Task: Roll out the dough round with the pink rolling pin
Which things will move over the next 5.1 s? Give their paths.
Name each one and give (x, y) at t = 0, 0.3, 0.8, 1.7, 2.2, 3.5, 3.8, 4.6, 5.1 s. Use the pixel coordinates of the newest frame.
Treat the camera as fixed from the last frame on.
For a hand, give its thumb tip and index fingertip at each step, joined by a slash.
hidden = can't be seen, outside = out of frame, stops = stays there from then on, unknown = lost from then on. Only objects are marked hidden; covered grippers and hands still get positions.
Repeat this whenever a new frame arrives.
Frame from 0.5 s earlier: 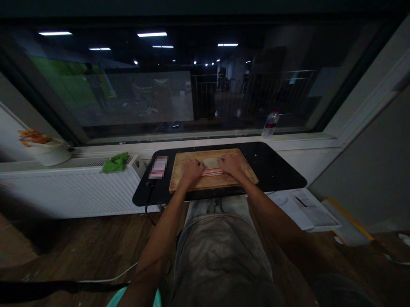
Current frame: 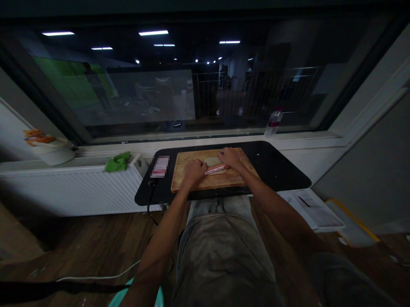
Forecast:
left hand: (204, 162)/(200, 168) (204, 162)/(200, 167) (204, 164)/(199, 168) (205, 169)/(202, 173) (208, 173)/(206, 177) (207, 174)/(206, 178) (206, 171)/(204, 176) (207, 173)/(205, 178) (205, 169)/(203, 173)

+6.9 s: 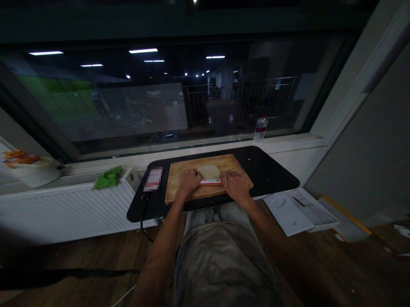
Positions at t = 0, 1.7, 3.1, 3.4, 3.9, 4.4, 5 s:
pink rolling pin: (211, 182) (208, 159) (203, 167) (205, 170) (204, 173) stops
left hand: (197, 173)/(196, 176) (208, 173)/(203, 171) (195, 170)/(192, 174) (193, 164)/(194, 165) (191, 168)/(191, 166) (192, 169)/(189, 170) (191, 172)/(189, 172)
right hand: (224, 173)/(224, 177) (217, 166)/(220, 164) (214, 170)/(216, 167) (211, 172)/(215, 170) (215, 166)/(214, 169) (216, 165)/(213, 164) (216, 166)/(214, 167)

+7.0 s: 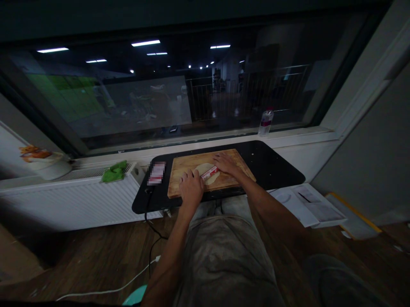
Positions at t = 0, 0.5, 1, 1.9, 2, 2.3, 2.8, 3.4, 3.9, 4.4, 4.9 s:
pink rolling pin: (209, 173) (212, 174) (211, 174) (202, 169) (201, 167) (202, 168) (205, 169) (208, 171) (209, 171) stops
left hand: (198, 177)/(196, 175) (201, 180)/(202, 179) (201, 179)/(201, 179) (187, 165)/(186, 166) (189, 165)/(188, 165) (191, 168)/(193, 170) (193, 178)/(194, 172) (196, 177)/(198, 173) (198, 175)/(199, 174) (198, 174)/(198, 175) (195, 170)/(197, 172)
right hand: (215, 160)/(211, 160) (217, 161)/(214, 161) (219, 162)/(218, 162) (210, 152)/(209, 154) (208, 152)/(207, 154) (207, 155)/(205, 155) (210, 157)/(205, 155) (214, 158)/(209, 154) (217, 159)/(213, 154) (220, 162)/(219, 162) (224, 164)/(222, 164)

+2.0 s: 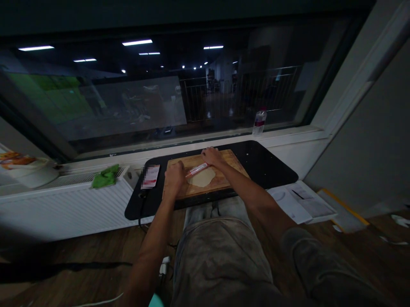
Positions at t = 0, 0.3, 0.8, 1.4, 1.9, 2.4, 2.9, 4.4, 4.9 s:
pink rolling pin: (197, 169) (198, 170) (201, 171) (203, 172) stops
left hand: (185, 167)/(183, 167) (186, 170)/(189, 171) (189, 180)/(190, 174) (191, 179)/(193, 175) (194, 177)/(195, 176) (194, 176)/(194, 177) (191, 172)/(192, 174) (195, 167)/(198, 166) (204, 166)/(200, 166)
right hand: (203, 153)/(202, 155) (203, 156)/(201, 156) (206, 158)/(201, 156) (209, 159)/(204, 156) (212, 160)/(209, 155) (215, 163)/(214, 163) (219, 165)/(218, 165) (215, 175)/(211, 167) (216, 173)/(210, 167)

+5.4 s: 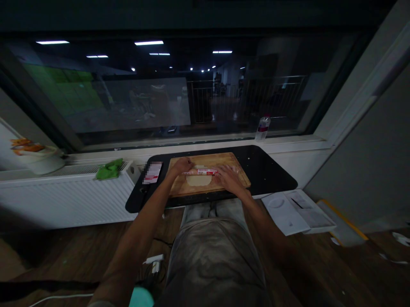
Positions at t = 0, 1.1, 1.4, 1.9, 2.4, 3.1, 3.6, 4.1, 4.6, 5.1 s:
pink rolling pin: (203, 172) (200, 170) (200, 172) (201, 172) (201, 176) (202, 179) stops
left hand: (193, 164)/(191, 166) (191, 167)/(188, 166) (190, 167)/(187, 168) (188, 168)/(186, 169) (188, 172)/(185, 172) (187, 175)/(184, 174) stops
right hand: (216, 174)/(210, 167) (213, 164)/(210, 160) (211, 164)/(208, 164) (214, 165)/(216, 168) (215, 169)/(215, 170) (217, 173)/(213, 168) (217, 176)/(212, 172) (217, 179)/(213, 175) (217, 183)/(213, 177) (215, 176)/(212, 174)

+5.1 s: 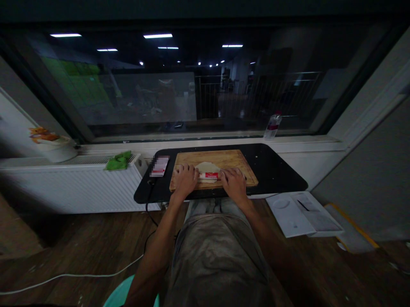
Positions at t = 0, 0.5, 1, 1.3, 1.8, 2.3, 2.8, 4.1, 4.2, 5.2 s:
left hand: (196, 169)/(193, 171) (195, 163)/(193, 163) (196, 163)/(194, 163) (197, 163)/(196, 163) (198, 163)/(197, 163) (198, 162)/(199, 163) (198, 163)/(199, 164) (199, 165)/(202, 165) unknown
right hand: (222, 173)/(219, 171) (221, 164)/(221, 167) (223, 177)/(220, 172) (220, 181)/(219, 173) (219, 188)/(214, 179) (216, 192)/(210, 182) (214, 195)/(207, 184) (212, 194)/(205, 186) (213, 193)/(206, 185) (215, 180)/(217, 172)

